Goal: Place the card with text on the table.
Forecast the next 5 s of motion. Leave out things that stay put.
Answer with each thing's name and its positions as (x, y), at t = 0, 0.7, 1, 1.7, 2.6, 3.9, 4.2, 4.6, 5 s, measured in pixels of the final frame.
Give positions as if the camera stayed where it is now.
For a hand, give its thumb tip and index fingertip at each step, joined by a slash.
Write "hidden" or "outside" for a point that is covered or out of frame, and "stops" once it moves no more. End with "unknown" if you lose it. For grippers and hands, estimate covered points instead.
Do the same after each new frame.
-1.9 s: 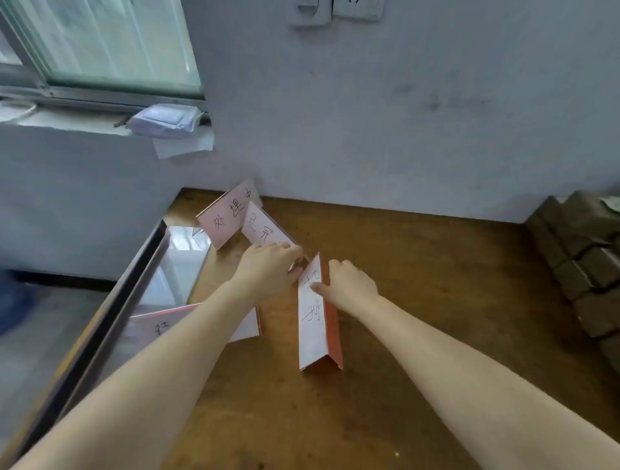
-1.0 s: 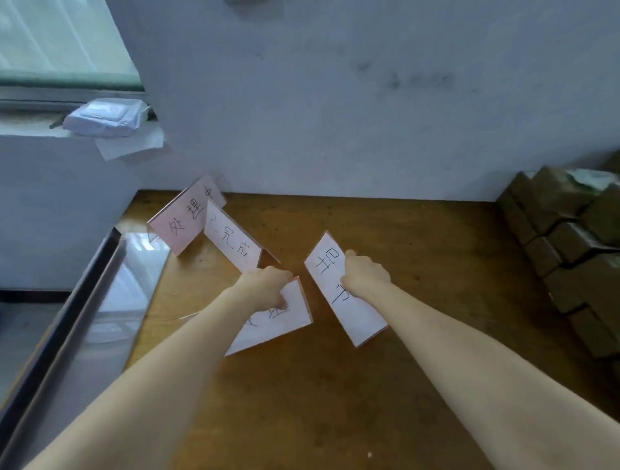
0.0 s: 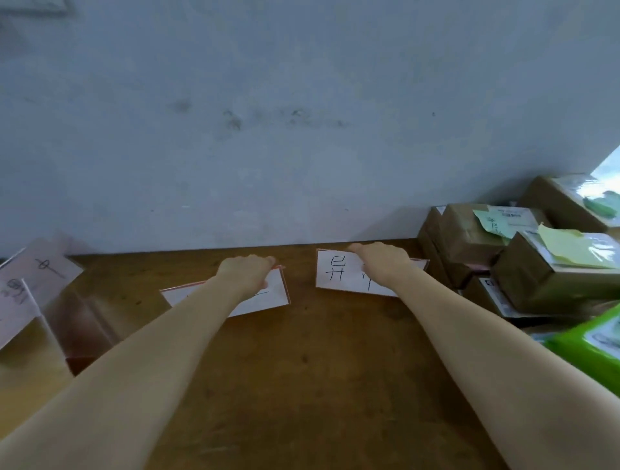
folded sign card reading 异常: (368, 272) (373, 258) stops
folded sign card reading 待处理: (228, 294) (234, 268) (226, 270) (180, 269) (180, 269) (182, 267) (183, 267) (154, 272) (146, 270)
folded sign card reading 已完成: (68, 328) (68, 328) (68, 328) (68, 328) (68, 328) (248, 308) (262, 299) (259, 268) (260, 264)
left hand: (262, 277)/(270, 260) (264, 254)/(274, 242) (251, 252)/(266, 239) (195, 244)/(220, 226) outside/(4, 280) (190, 256)/(210, 233) (195, 248)/(213, 239) (175, 257)/(195, 244) (177, 250)/(196, 238)
right hand: (371, 260)/(349, 244) (362, 245)/(352, 232) (359, 249)/(350, 234) (309, 248)/(302, 227) (24, 310)/(45, 287) (239, 291)/(230, 273) (253, 282)/(243, 269) (256, 253)/(241, 239) (259, 249)/(246, 238)

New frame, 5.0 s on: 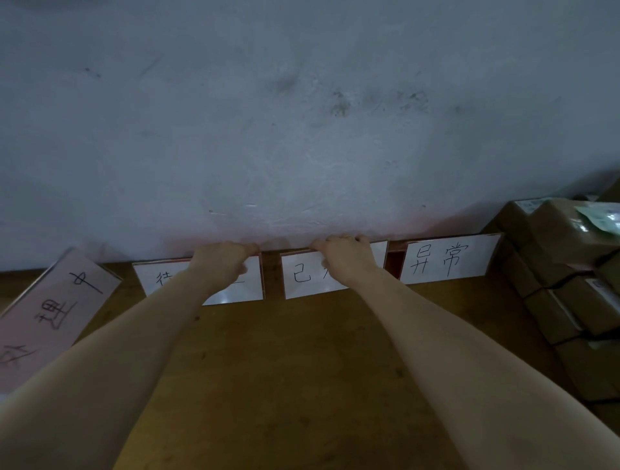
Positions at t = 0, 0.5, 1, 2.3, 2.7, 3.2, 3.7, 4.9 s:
folded sign card reading 处理中: (50, 315) (50, 315) (62, 320) (55, 298) (38, 298) stops
left hand: (242, 257)/(259, 241) (219, 259)/(229, 241) (17, 319)/(38, 289) (63, 284)/(78, 255) (62, 271)/(86, 252) (60, 271)/(85, 253) (71, 275)/(84, 248) outside
right hand: (333, 253)/(313, 240) (300, 254)/(296, 235) (133, 300)/(138, 280) (173, 267)/(177, 252) (184, 261)/(170, 250) (181, 262)/(168, 252) (142, 282)/(145, 253) outside

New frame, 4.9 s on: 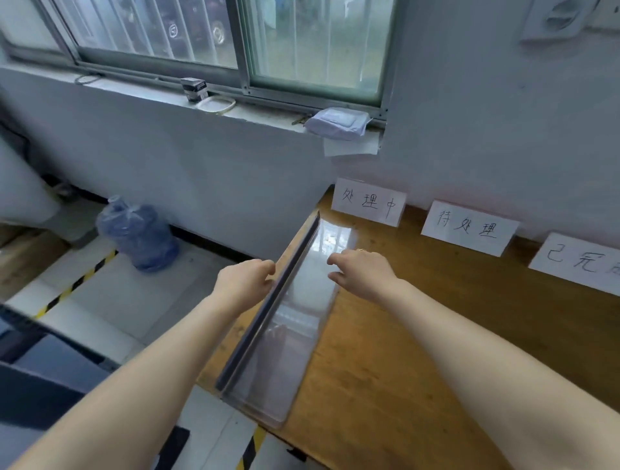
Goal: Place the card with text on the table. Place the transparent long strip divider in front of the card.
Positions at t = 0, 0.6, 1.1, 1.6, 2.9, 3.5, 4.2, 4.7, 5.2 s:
transparent divider with black strip: (289, 315) (293, 316) (293, 316) (341, 313) (536, 379) outside outside outside outside
transparent divider with black strip: hidden hidden hidden (280, 311) (458, 345) outside outside outside outside
left hand: (271, 272)/(270, 274) (265, 300)/(271, 280) (259, 285)/(266, 279) (267, 311)/(261, 298) (472, 298)/(460, 302) outside outside outside outside
right hand: (327, 267)/(326, 257) (318, 295)/(322, 288) (318, 298)/(335, 299) (353, 291)/(351, 291) outside outside outside outside outside

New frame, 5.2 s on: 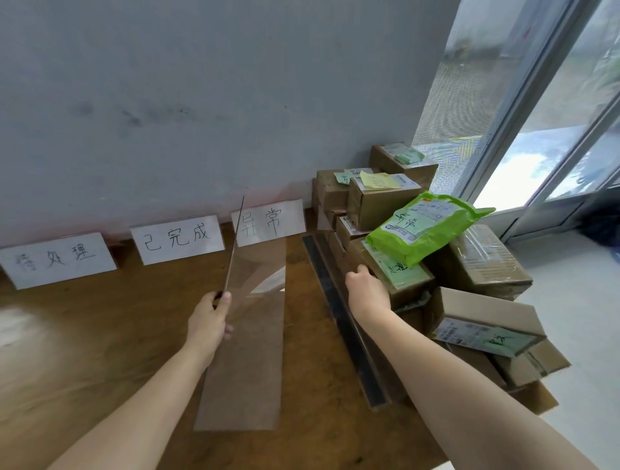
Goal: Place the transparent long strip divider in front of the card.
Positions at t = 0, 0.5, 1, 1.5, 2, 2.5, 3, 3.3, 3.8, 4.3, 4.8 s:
transparent divider with black strip: (351, 312) (345, 271) stops
transparent divider with black strip: (244, 328) (235, 327) (258, 337) (267, 322) (264, 322) (259, 329) (257, 322) (254, 308) (256, 303) stops
left hand: (227, 291)/(225, 293) (206, 293)/(208, 294) (203, 318)/(199, 304) (172, 324)/(180, 319) (165, 327)/(174, 325) (159, 320)/(168, 318) (187, 266)/(190, 261) (194, 234)/(198, 219) (187, 221)/(195, 214) (188, 229)/(194, 221) (185, 227)/(195, 219)
right hand: (363, 290)/(353, 282) (300, 274)/(309, 266) (261, 290)/(259, 285) (260, 293)/(260, 283) (257, 295)/(257, 285) (246, 292)/(252, 281) (236, 248)/(242, 240) (233, 229)/(238, 225) (235, 222)/(237, 226) stops

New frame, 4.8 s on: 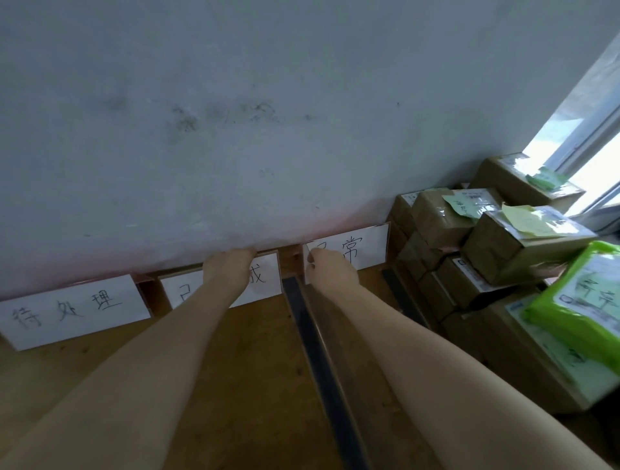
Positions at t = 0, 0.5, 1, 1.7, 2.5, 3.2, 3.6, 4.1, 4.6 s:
transparent divider with black strip: (335, 363) (364, 402) stops
left hand: (240, 262)/(251, 248) (258, 261)/(259, 241) (277, 324)/(281, 300) outside outside outside outside outside outside
right hand: (313, 262)/(311, 260) (310, 268)/(320, 260) (334, 335)/(342, 327) outside outside outside outside outside outside

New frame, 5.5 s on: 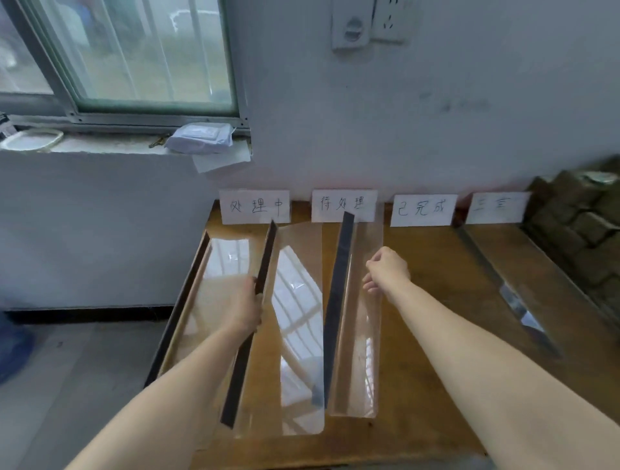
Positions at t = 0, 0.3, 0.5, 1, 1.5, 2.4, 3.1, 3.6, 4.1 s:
transparent divider with black strip: (353, 312) (419, 331) (436, 329) (428, 332) (430, 308) (420, 292) (425, 289) (418, 290) (416, 289)
transparent divider with black strip: (273, 329) (362, 324) (393, 330) (373, 337) (342, 319) (328, 298) (314, 299) (303, 294) (307, 292)
left hand: (262, 294)/(261, 285) (336, 287)/(331, 276) (359, 308)/(352, 286) (403, 286)/(376, 292) (335, 280)/(335, 273) (334, 266)/(328, 256) (309, 256)/(312, 264) (300, 247)/(304, 256) (309, 246)/(309, 252)
right hand: (369, 260)/(370, 260) (422, 275)/(420, 273) (435, 276)/(431, 275) (420, 275)/(417, 273) (429, 256)/(425, 255) (418, 247)/(416, 239) (400, 238)/(397, 227) (380, 242)/(375, 233) (374, 245)/(370, 239)

